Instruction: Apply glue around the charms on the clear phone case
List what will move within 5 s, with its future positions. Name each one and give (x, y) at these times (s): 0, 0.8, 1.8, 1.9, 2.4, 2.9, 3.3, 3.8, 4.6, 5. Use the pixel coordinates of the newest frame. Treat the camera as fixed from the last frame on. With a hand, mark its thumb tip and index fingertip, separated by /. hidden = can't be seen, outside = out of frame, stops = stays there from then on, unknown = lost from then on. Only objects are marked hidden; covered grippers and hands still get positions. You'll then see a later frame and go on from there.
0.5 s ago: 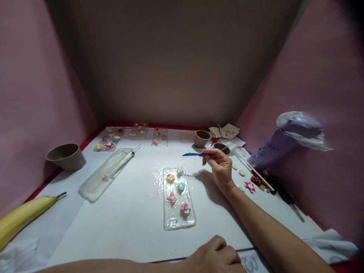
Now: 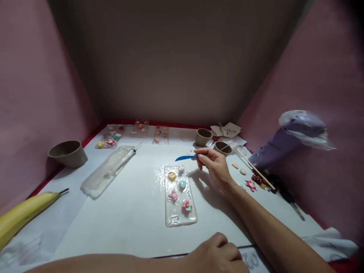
blue plastic craft tool: (187, 157) (179, 158) (176, 164) stops
right hand: (199, 154)/(197, 151) (186, 154)/(187, 153) (183, 159)/(183, 159) stops

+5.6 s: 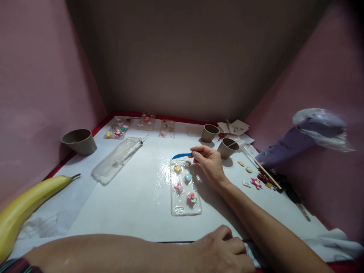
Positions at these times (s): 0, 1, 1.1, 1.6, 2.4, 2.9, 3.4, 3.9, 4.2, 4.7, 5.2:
blue plastic craft tool: (184, 155) (189, 150) (195, 148) (205, 147) (207, 146) (206, 147) (207, 147) (207, 147) (199, 150) (190, 159) (189, 158)
left hand: outside outside outside outside/(238, 266) (248, 272)/(236, 264) (247, 272)/(235, 264) outside/(236, 264) outside/(236, 265) outside/(237, 265) outside/(237, 266) outside/(238, 267)
right hand: (192, 151)/(191, 150) (199, 148)/(197, 146) (205, 146)/(203, 144) (215, 147)/(210, 144) (217, 147)/(212, 144) (216, 147)/(211, 145) (216, 147)/(211, 145) (216, 146)/(213, 143) (211, 151)/(207, 147) (202, 161)/(195, 160) (202, 161)/(194, 160)

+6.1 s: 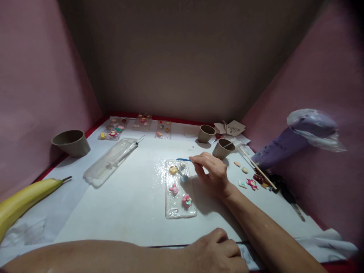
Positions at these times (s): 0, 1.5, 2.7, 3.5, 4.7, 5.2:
blue plastic craft tool: (185, 159) (200, 149) (201, 148) (188, 156) stops
right hand: (197, 163)/(189, 161) (210, 149)/(205, 147) (211, 149)/(208, 145) (199, 155)/(196, 153) stops

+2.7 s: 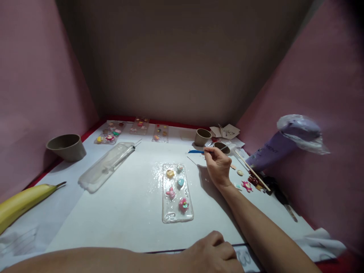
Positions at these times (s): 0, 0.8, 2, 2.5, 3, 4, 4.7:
blue plastic craft tool: (197, 152) (185, 160) (185, 161) (186, 161) (196, 152) stops
left hand: outside/(229, 271) outside outside outside outside stops
right hand: (207, 152)/(204, 149) (195, 159)/(192, 157) (196, 160)/(192, 158) (196, 160)/(192, 158) (205, 154)/(202, 150) (202, 154)/(197, 152) (203, 155)/(198, 152)

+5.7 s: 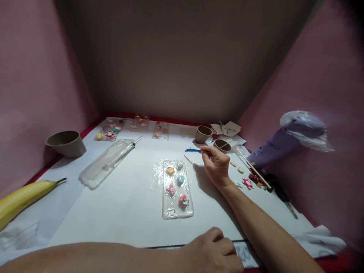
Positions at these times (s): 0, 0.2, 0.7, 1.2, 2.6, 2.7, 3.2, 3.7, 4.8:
blue plastic craft tool: (194, 150) (192, 151) (182, 161) (182, 161) (199, 148) (199, 148) (199, 148) (198, 148) (196, 149)
left hand: outside/(232, 271) outside/(230, 270) outside outside outside/(230, 270) outside/(230, 270) outside outside outside
right hand: (204, 151)/(200, 149) (203, 152)/(201, 148) (194, 160)/(189, 158) (193, 160)/(188, 159) (208, 150)/(204, 146) (209, 149)/(204, 146) (208, 149)/(202, 147) (207, 149)/(201, 146) (205, 150)/(199, 147)

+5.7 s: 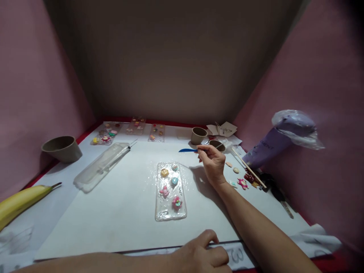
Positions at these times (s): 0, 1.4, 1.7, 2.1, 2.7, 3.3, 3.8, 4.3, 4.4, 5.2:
blue plastic craft tool: (189, 150) (178, 162) (178, 163) (178, 162) (180, 159) (190, 156) (193, 150) stops
left hand: outside outside outside outside outside outside/(215, 272) (232, 272)/(217, 272) outside outside (235, 272)/outside
right hand: (199, 149)/(197, 147) (189, 161)/(183, 159) (189, 162)/(183, 160) (189, 162)/(183, 160) (190, 156)/(189, 154) (193, 159)/(193, 154) (197, 152)/(198, 148) (200, 151)/(193, 148) stops

